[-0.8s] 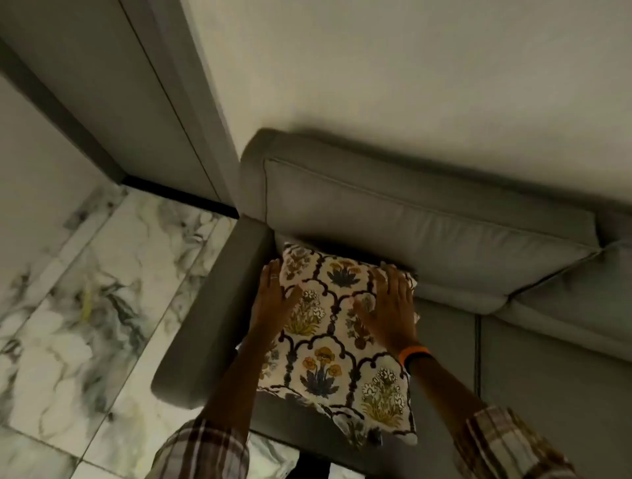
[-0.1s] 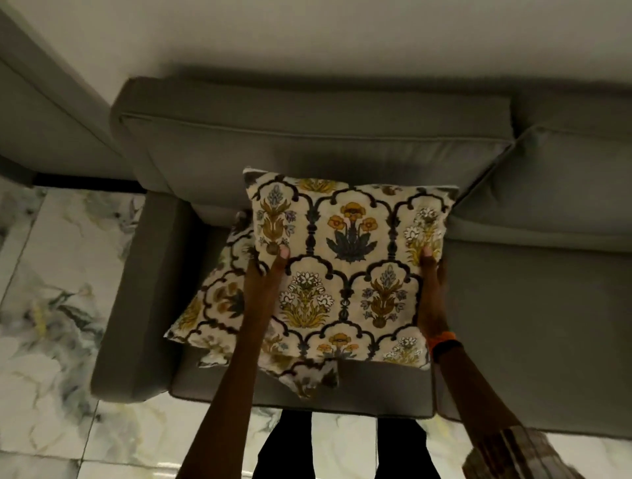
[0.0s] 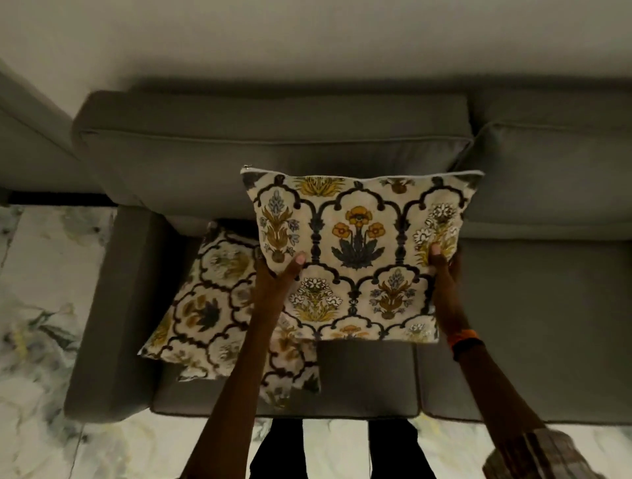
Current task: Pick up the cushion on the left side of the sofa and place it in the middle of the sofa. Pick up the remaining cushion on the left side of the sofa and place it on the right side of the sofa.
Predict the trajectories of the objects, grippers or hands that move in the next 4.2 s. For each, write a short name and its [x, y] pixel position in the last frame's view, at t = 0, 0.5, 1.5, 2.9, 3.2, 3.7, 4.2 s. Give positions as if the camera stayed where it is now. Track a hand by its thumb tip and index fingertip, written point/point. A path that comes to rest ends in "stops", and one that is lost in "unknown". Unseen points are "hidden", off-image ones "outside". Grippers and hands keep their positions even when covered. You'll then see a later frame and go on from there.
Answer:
floral patterned cushion: [357, 257] [415, 245] stops
floral patterned cushion: [227, 311] [227, 311] [257, 310] [610, 250] outside outside outside
left hand: [301, 260]/[280, 243] [397, 264]/[364, 234] [212, 274]/[181, 271] outside outside outside/[608, 226] [597, 287]/[570, 245]
right hand: [434, 246]/[435, 234] [456, 258]/[465, 231] [284, 294]/[306, 290] outside/[622, 274] outside outside [616, 301]/outside

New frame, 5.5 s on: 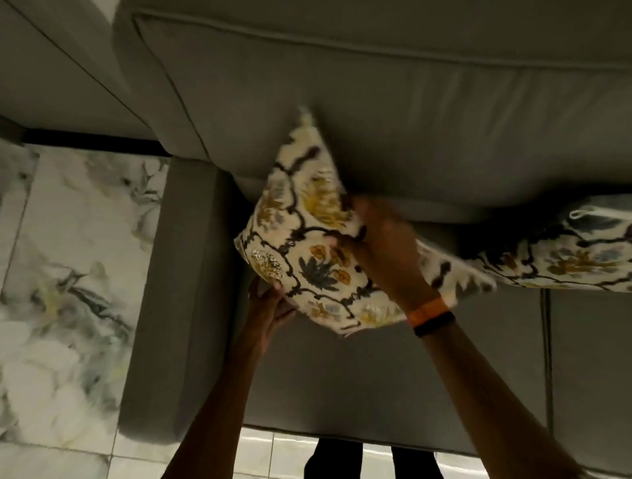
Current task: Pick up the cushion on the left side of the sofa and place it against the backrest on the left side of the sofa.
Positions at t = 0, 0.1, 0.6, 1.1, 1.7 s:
floral patterned cushion: [583, 252] [583, 252] [583, 252] [583, 252] [612, 246]
floral patterned cushion: [326, 252] [318, 237] [316, 226] [318, 226] [411, 245]
left hand: [290, 287]/[278, 276] [297, 283]/[267, 266] [280, 246]/[249, 202] [293, 258]/[247, 229] [578, 304]/[540, 247]
right hand: [329, 231]/[340, 201] [307, 220]/[300, 191] [358, 259]/[377, 224] [384, 245]/[400, 210] outside

